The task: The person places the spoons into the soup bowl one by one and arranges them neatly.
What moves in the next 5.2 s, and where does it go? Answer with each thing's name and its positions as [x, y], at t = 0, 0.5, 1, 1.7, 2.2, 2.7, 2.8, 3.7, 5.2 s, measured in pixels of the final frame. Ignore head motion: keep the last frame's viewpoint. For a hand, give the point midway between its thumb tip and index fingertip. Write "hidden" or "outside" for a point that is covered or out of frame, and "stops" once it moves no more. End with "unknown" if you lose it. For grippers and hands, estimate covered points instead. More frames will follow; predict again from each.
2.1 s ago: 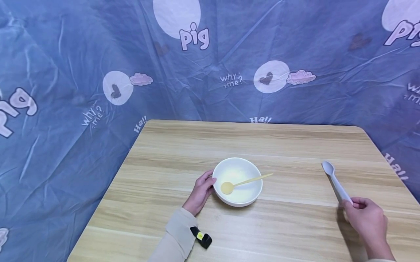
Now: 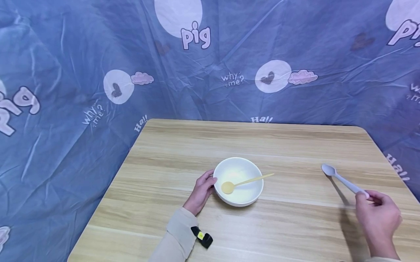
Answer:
pale blue-grey plastic spoon: [345, 181] [345, 182] [343, 183] [342, 184] [339, 186] [337, 187] [337, 187] [331, 183] [310, 178]
right hand: [373, 195] [375, 195] [376, 194] [377, 192] [377, 189] [376, 188] [375, 188] [371, 180] [345, 173]

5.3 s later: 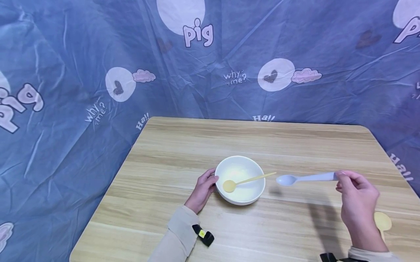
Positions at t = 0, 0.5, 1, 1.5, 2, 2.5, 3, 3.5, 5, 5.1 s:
pale blue-grey plastic spoon: [310, 178] [302, 177] [295, 179] [287, 179] [278, 181] [270, 185] [264, 186] [258, 184] [248, 183] [248, 183]
right hand: [345, 172] [337, 171] [327, 173] [317, 174] [308, 176] [299, 180] [293, 181] [286, 180] [274, 178] [273, 178]

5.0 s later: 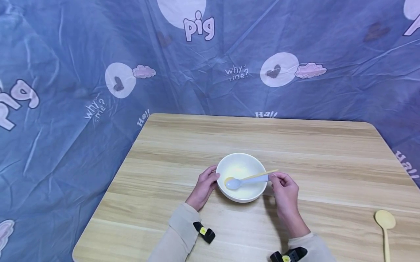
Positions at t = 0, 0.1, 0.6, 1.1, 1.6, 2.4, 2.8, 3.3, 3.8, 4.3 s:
right hand: [276, 176] [275, 176] [274, 175] [274, 175] [275, 176] [290, 180] [304, 183] [327, 191] [349, 198] [368, 208]

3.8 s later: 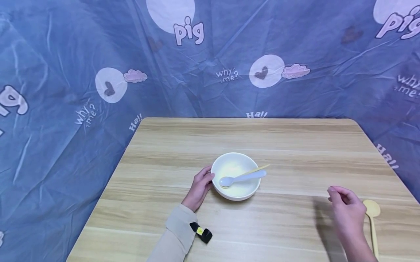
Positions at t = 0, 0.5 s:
right hand: [336, 189] [354, 197]

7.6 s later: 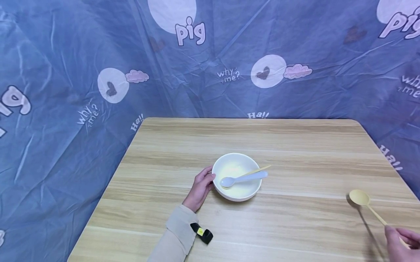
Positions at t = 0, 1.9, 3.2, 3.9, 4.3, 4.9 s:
long yellow spoon: [383, 221] [372, 211] [355, 205] [337, 198] [329, 197] [315, 194]
right hand: [405, 229] [395, 219] [375, 208] [354, 199] [346, 196] [333, 194]

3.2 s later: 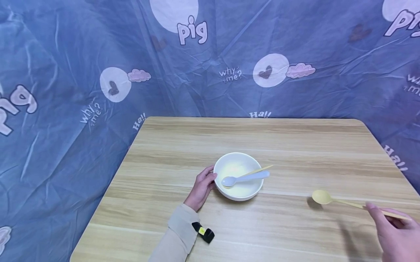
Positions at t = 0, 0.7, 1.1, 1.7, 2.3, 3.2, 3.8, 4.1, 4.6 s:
long yellow spoon: [358, 206] [339, 198] [332, 197] [318, 194] [308, 192] [289, 187] [278, 187] [274, 186] [269, 187]
right hand: [379, 209] [357, 200] [350, 197] [335, 194] [325, 191] [305, 186] [292, 185] [289, 185] [284, 185]

